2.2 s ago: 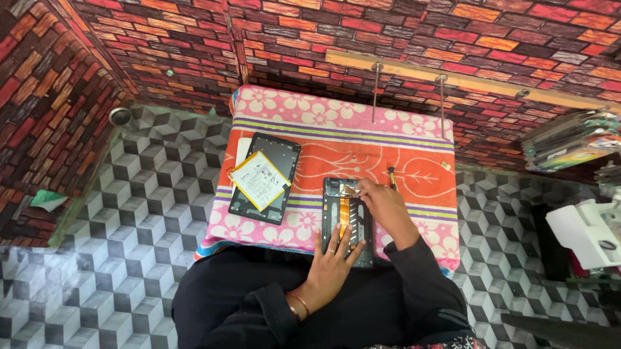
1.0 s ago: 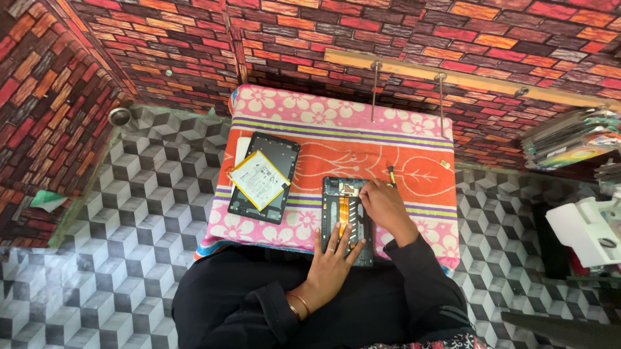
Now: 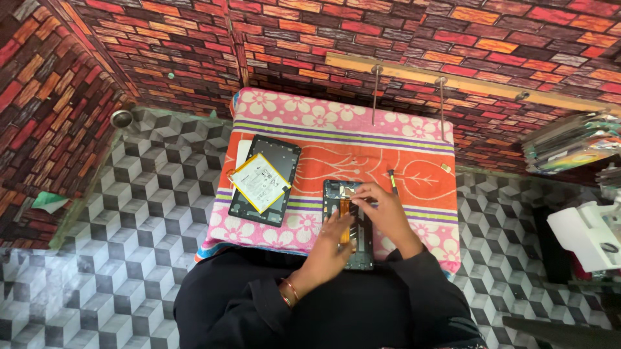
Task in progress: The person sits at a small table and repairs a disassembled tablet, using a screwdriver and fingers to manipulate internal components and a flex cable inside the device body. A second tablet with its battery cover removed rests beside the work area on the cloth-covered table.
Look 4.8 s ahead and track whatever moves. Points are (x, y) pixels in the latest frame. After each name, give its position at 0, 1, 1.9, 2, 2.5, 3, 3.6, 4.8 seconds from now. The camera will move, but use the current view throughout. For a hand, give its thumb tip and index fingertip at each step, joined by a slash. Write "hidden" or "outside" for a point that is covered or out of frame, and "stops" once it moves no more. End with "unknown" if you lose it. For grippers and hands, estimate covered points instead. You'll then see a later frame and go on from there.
left hand: (352, 244)/(352, 217) (315, 210)/(324, 200) (330, 221)/(332, 211) (335, 227)/(338, 214) (333, 228)/(336, 214) (332, 230)/(338, 212) (328, 245)/(323, 196) (323, 214)/(309, 189)
right hand: (355, 202)/(358, 192) (358, 225)/(357, 219) (352, 228)/(358, 224) (353, 224)/(360, 221) (364, 249)/(350, 239) (372, 257)/(361, 249) (375, 250)/(377, 242) (352, 210)/(357, 200)

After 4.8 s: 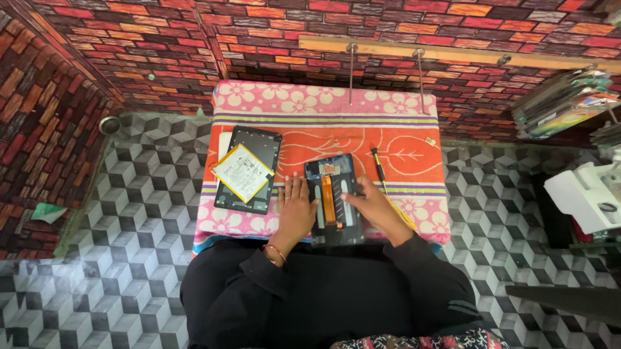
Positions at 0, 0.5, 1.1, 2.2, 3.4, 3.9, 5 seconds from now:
open tablet body with orange flex cable: (334, 201) (344, 180) (342, 184) (333, 201) stops
left hand: (317, 201)/(301, 178) (309, 206)/(304, 184) (327, 218)/(326, 211) (309, 221)/(311, 213) (321, 197)/(325, 200) (319, 199)/(325, 201) (342, 236)/(326, 206)
right hand: (343, 194)/(348, 184) (352, 174)/(358, 166) (352, 178)/(359, 170) (351, 197)/(363, 207) (328, 201)/(330, 195) (328, 202)/(332, 195) (358, 180)/(358, 177)

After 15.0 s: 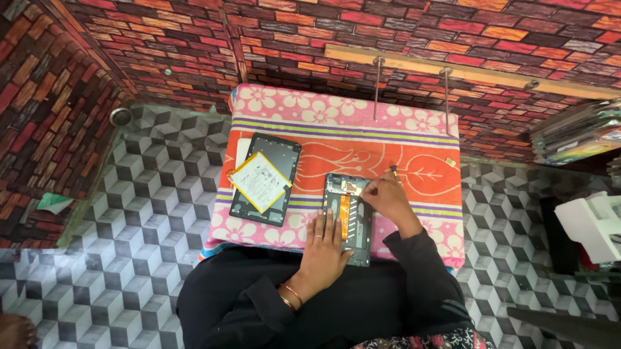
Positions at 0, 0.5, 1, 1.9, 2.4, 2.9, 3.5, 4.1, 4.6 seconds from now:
left hand: (352, 252)/(337, 219) (348, 248)/(334, 217) (342, 244)/(329, 214) (350, 187)/(352, 186) (343, 190)/(347, 182) (346, 182)/(349, 183) (343, 185)/(346, 181) (341, 184)/(341, 181) (337, 184)/(341, 177)
right hand: (363, 195)/(368, 193) (359, 189)/(364, 188) (361, 184)/(360, 183) (382, 183)/(390, 161) (379, 185)/(385, 163) (378, 185)/(384, 163) stops

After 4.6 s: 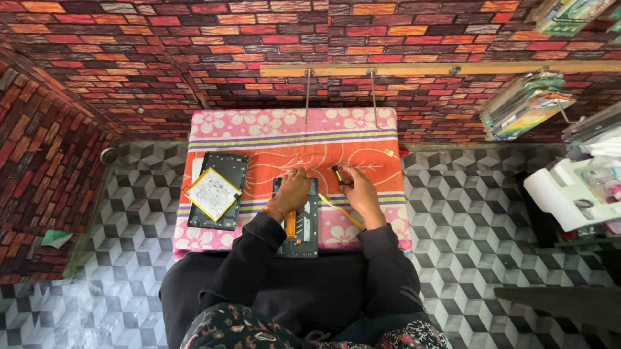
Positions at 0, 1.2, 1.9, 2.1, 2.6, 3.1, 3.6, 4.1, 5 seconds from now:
left hand: (305, 189)/(308, 182) (313, 190)/(315, 185) (312, 192)/(313, 187) (312, 192)/(313, 188) (314, 194)/(311, 188) (312, 193)/(311, 187) (313, 192)/(311, 186) (290, 194)/(288, 190) (281, 230)/(280, 227)
right hand: (337, 184)/(340, 160) (339, 186)/(342, 162) (341, 188)/(342, 165) (341, 188)/(343, 164) (341, 188)/(342, 165) (340, 188)/(342, 165) (340, 187)/(342, 164) (340, 182)/(342, 172) (325, 202)/(326, 199)

